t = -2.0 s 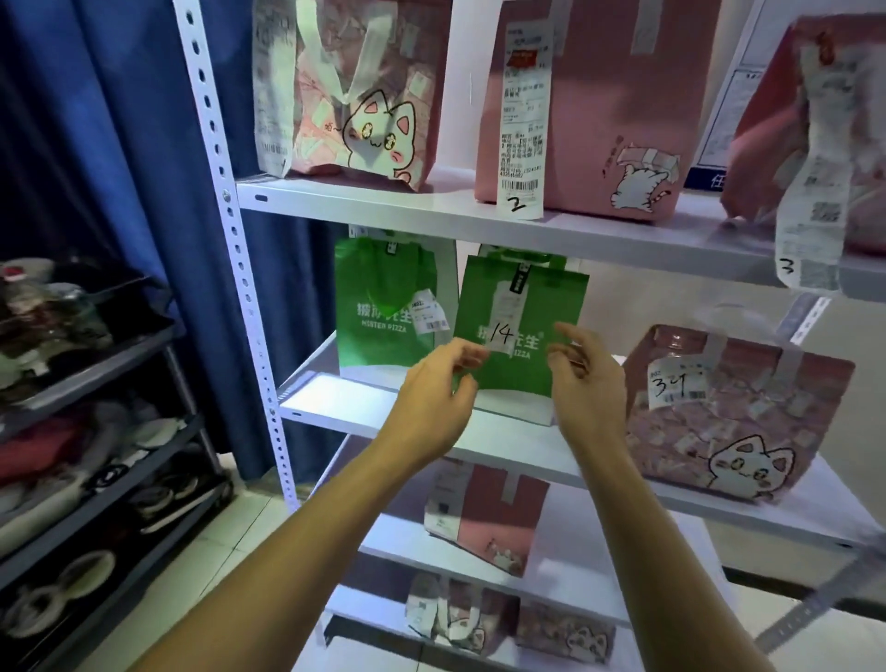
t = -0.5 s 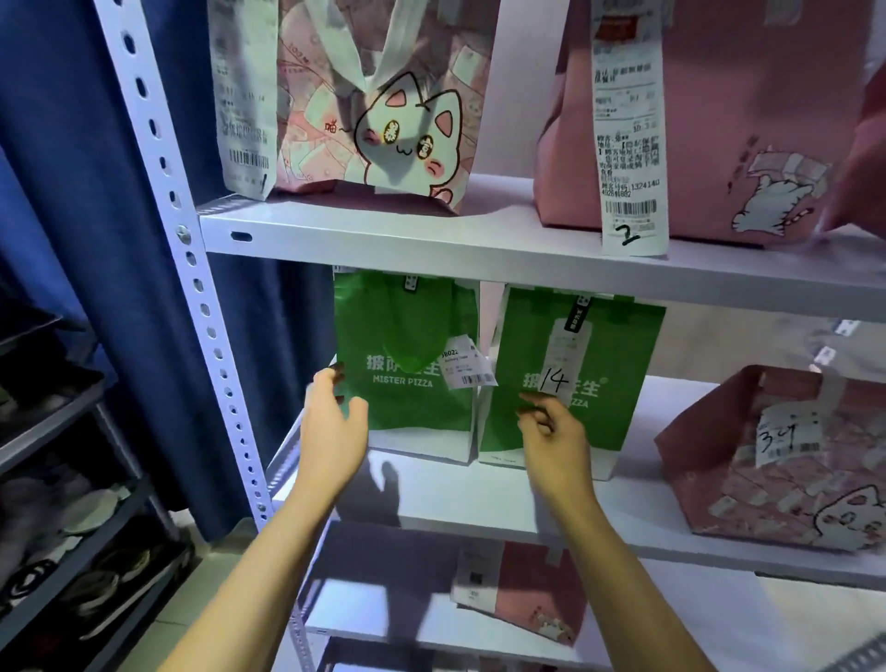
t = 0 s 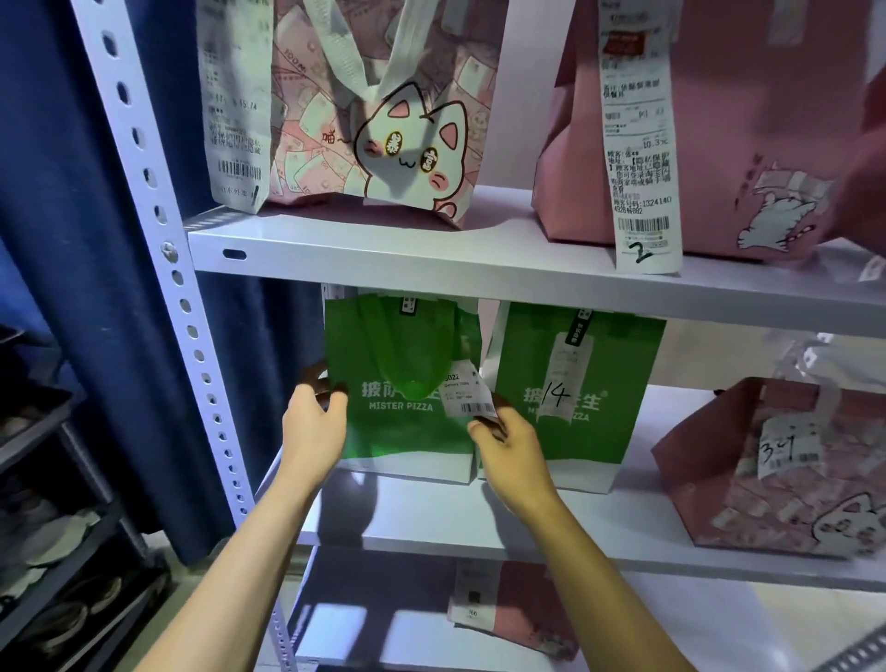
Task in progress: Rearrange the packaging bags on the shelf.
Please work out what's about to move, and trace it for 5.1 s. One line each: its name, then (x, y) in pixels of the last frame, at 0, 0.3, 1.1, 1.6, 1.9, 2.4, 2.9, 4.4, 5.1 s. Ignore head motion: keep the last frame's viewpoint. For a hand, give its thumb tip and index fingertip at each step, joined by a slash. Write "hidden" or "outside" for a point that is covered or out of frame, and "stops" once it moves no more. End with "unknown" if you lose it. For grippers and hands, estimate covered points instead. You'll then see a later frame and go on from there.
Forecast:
green Mister Pizza bag with barcode tag: (404, 382) (402, 413) (380, 522) (408, 621) (405, 633) (381, 627) (443, 575) (583, 441) (561, 399)
green Mister Pizza bag marked 14: (572, 392) (572, 392) (564, 393) (479, 368) (444, 365) (377, 360) (379, 369) stops
left hand: (336, 393)/(337, 379) (320, 402)/(331, 409) (264, 537)/(286, 531) (248, 609)/(286, 601) (237, 641)/(270, 624) (216, 639)/(250, 628) (316, 560)/(345, 555) (495, 432)/(515, 417) (487, 414)/(503, 382)
right hand: (476, 425)/(469, 401) (489, 441)/(479, 411) (624, 445)/(621, 423) (523, 424)/(516, 410) unknown

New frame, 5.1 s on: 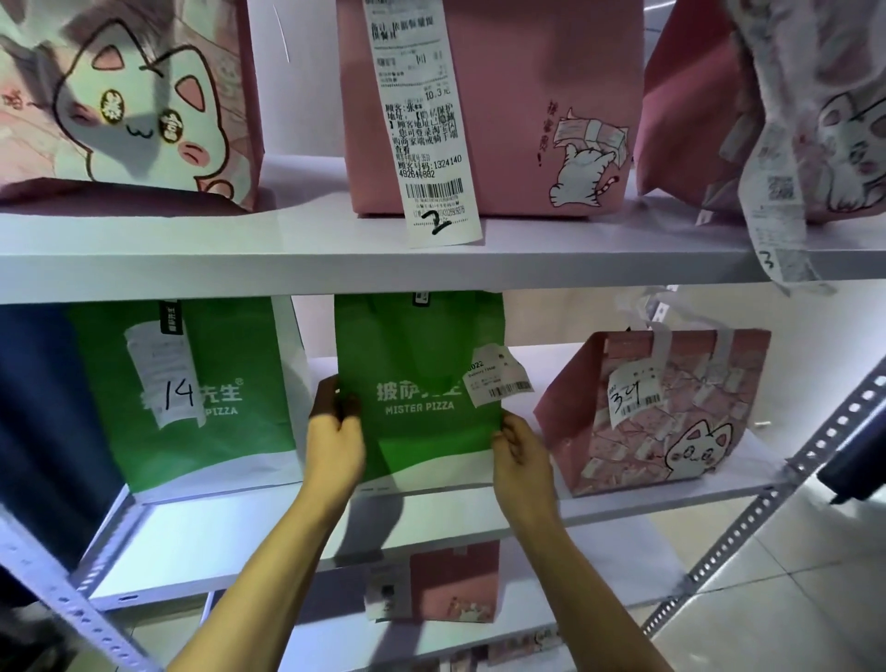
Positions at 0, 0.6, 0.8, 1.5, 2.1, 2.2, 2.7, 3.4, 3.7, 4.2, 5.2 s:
green Mister Pizza bag with barcode tag: (419, 385) (415, 398) (415, 398) (416, 396) (448, 430) (432, 455) (427, 657) outside outside outside outside
pink patterned cat bag marked 39: (662, 410) (662, 410) (662, 410) (662, 410) (650, 399) (641, 395) (576, 395) (447, 391) (441, 388) (444, 392) (420, 397)
left hand: (346, 413)/(359, 376) (387, 452)/(400, 430) (464, 482)/(482, 463) (372, 424)/(340, 409) (373, 463)/(390, 457) (353, 490)/(373, 482) outside outside outside outside outside
right hand: (502, 436)/(489, 417) (526, 479)/(518, 450) (569, 500)/(560, 473) (726, 462)/(736, 450) (726, 431)/(712, 420) (717, 425)/(703, 420) (653, 431)/(637, 429) (529, 425)/(515, 416) (526, 429)/(511, 418) (522, 427)/(515, 415) outside

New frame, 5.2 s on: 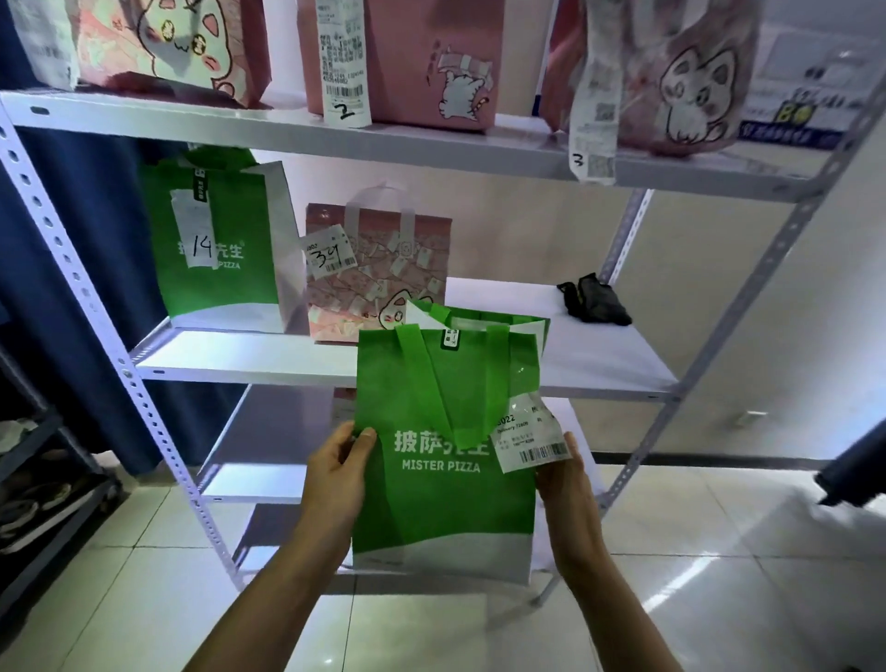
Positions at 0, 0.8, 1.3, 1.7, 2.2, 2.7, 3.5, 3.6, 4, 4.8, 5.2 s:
green Mister Pizza bag with barcode tag: (447, 446) (539, 539) (550, 460) (543, 438) (539, 433) (542, 414) (528, 430) stops
left hand: (369, 432)/(381, 425) (484, 530)/(496, 521) (505, 459)/(518, 447) (502, 446)/(511, 431) (504, 460)/(500, 459) (502, 456)/(496, 441) (479, 528)/(487, 514) (471, 532)/(480, 518) (438, 562)/(450, 548) (391, 578)/(403, 562) (363, 575)/(376, 558)
right hand: (564, 442)/(521, 436) (596, 544)/(581, 525) (600, 461)/(587, 459) (583, 449)/(573, 443) (574, 462)/(564, 459) (570, 459)/(566, 449) (571, 469)/(568, 467) (571, 474)/(568, 470) (526, 528)/(522, 517) (456, 555)/(445, 547) (425, 544)/(414, 536)

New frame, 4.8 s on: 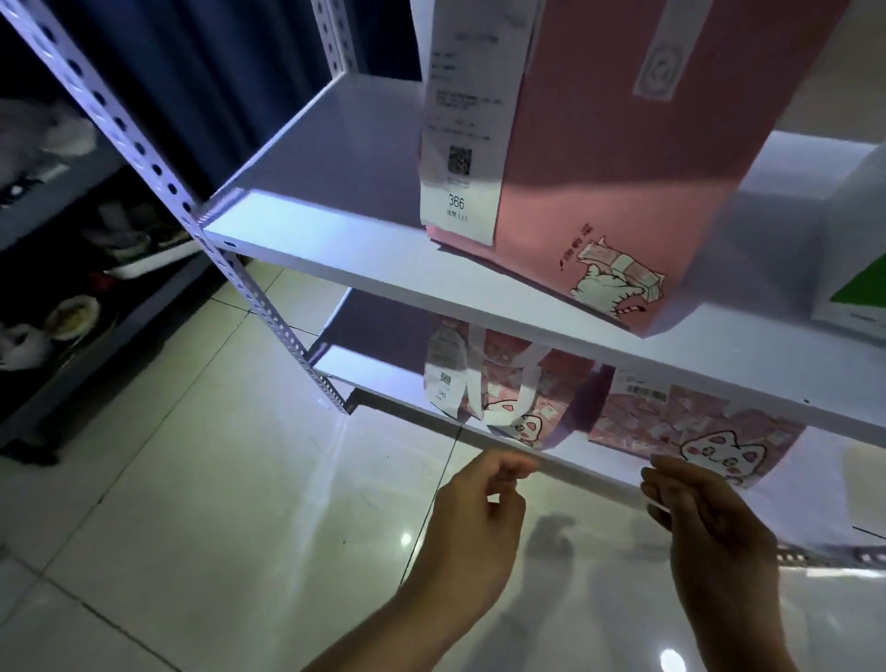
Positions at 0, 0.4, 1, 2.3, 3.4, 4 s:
pink patterned cat bag with receipt 046: (505, 384) (505, 384) (505, 384) (491, 431) hidden hidden
left hand: (505, 491)/(542, 471) (446, 464)/(480, 442) (409, 495)/(435, 471) (411, 394)/(425, 383) unknown
right hand: (670, 495)/(649, 471) (598, 446)/(577, 423) (561, 465)/(543, 448) (577, 459)/(571, 433) unknown

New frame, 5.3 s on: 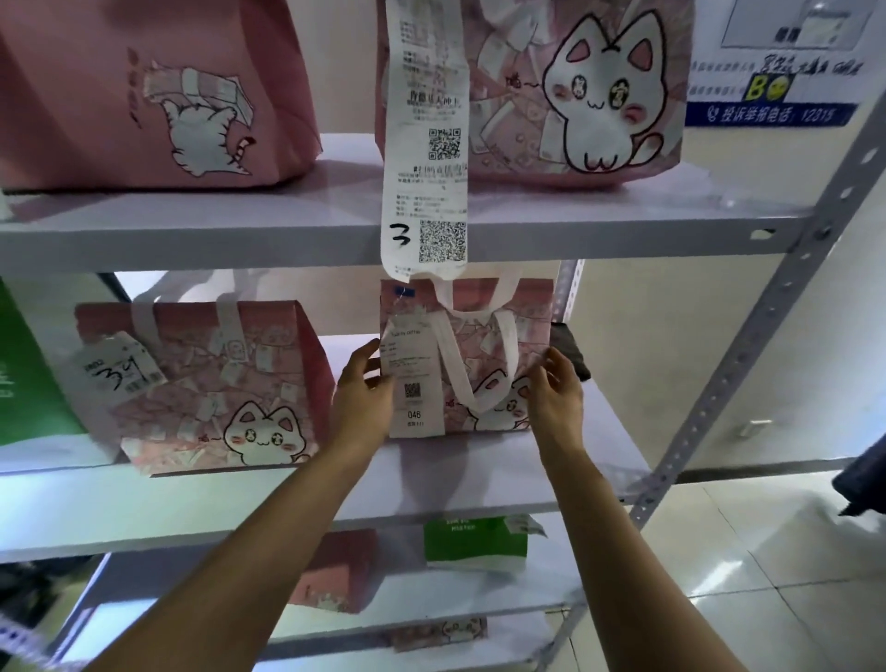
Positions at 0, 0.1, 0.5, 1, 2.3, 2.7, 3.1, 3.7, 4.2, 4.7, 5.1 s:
pink patterned cat bag marked 39: (210, 388) (210, 388) (210, 388) (210, 388) (283, 355) (293, 352) (317, 354) (317, 354) hidden hidden hidden
pink patterned cat bag with receipt 046: (464, 358) (465, 356) (472, 354) (495, 348) (495, 348) (495, 348) (495, 348) (495, 348) hidden hidden hidden
plain pink bag with receipt 366: (336, 571) (336, 571) (336, 571) (336, 571) (336, 571) (336, 571) (336, 571) (336, 571) (336, 571) (329, 514) (227, 519)
left hand: (392, 367)/(385, 339) (394, 368)/(386, 341) (380, 365)/(372, 337) (237, 438)/(251, 425) (166, 446)/(163, 418) (153, 439)/(150, 403) (117, 509)/(135, 474) outside/(193, 651) (204, 655)/(213, 622) (217, 601)/(217, 566) (124, 624)/(120, 589)
right hand: (529, 361)/(541, 350) (530, 361)/(542, 351) (537, 351)/(551, 347) (421, 415)/(420, 396) (286, 427)/(325, 394) (273, 429)/(322, 399) (297, 496)/(309, 456) (313, 656)/(303, 623) (337, 625)/(347, 589) (308, 604)/(325, 564) (235, 593)/(250, 557)

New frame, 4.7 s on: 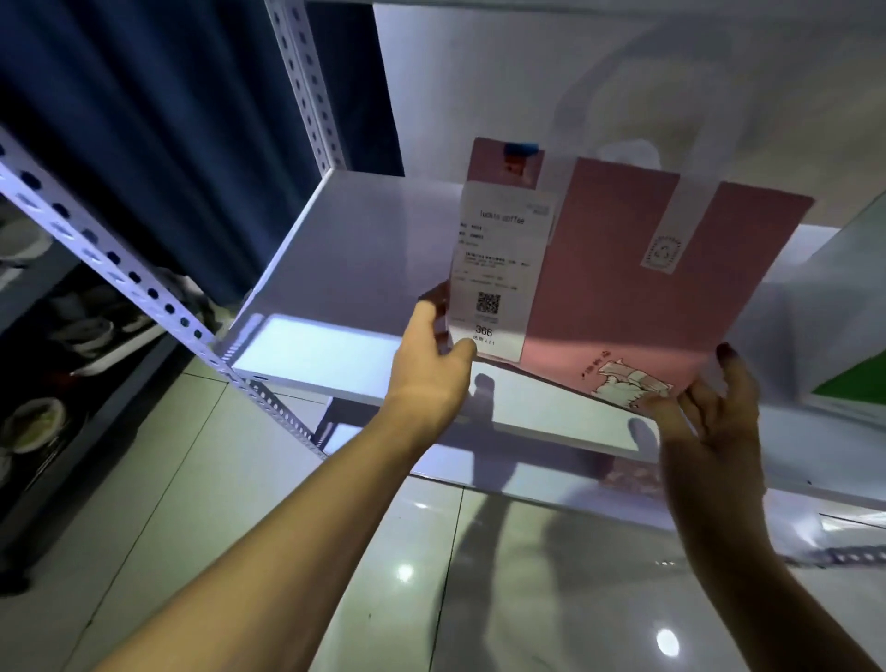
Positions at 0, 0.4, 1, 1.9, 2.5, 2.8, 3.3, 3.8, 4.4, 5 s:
plain pink bag with receipt 366: (602, 277) (425, 238) (345, 227) (350, 239) stops
pink patterned cat bag labeled J8022: (633, 477) (633, 477) (633, 477) (633, 477) (633, 477) (633, 477) (695, 457) (696, 517) outside outside
left hand: (458, 346)/(458, 292) (318, 336)/(309, 284) (251, 315)/(241, 265) (429, 506)/(448, 469) (587, 543)/(603, 513) (610, 505)/(608, 469) (637, 482)/(631, 451) (637, 551)/(625, 510) outside outside
right hand: (646, 395)/(688, 334) (499, 340)/(522, 289) (419, 335)/(445, 278) (587, 545)/(602, 506) (757, 579)/(769, 546) (765, 533)/(787, 508) (768, 498)/(763, 473) (773, 580)/(776, 555) outside outside

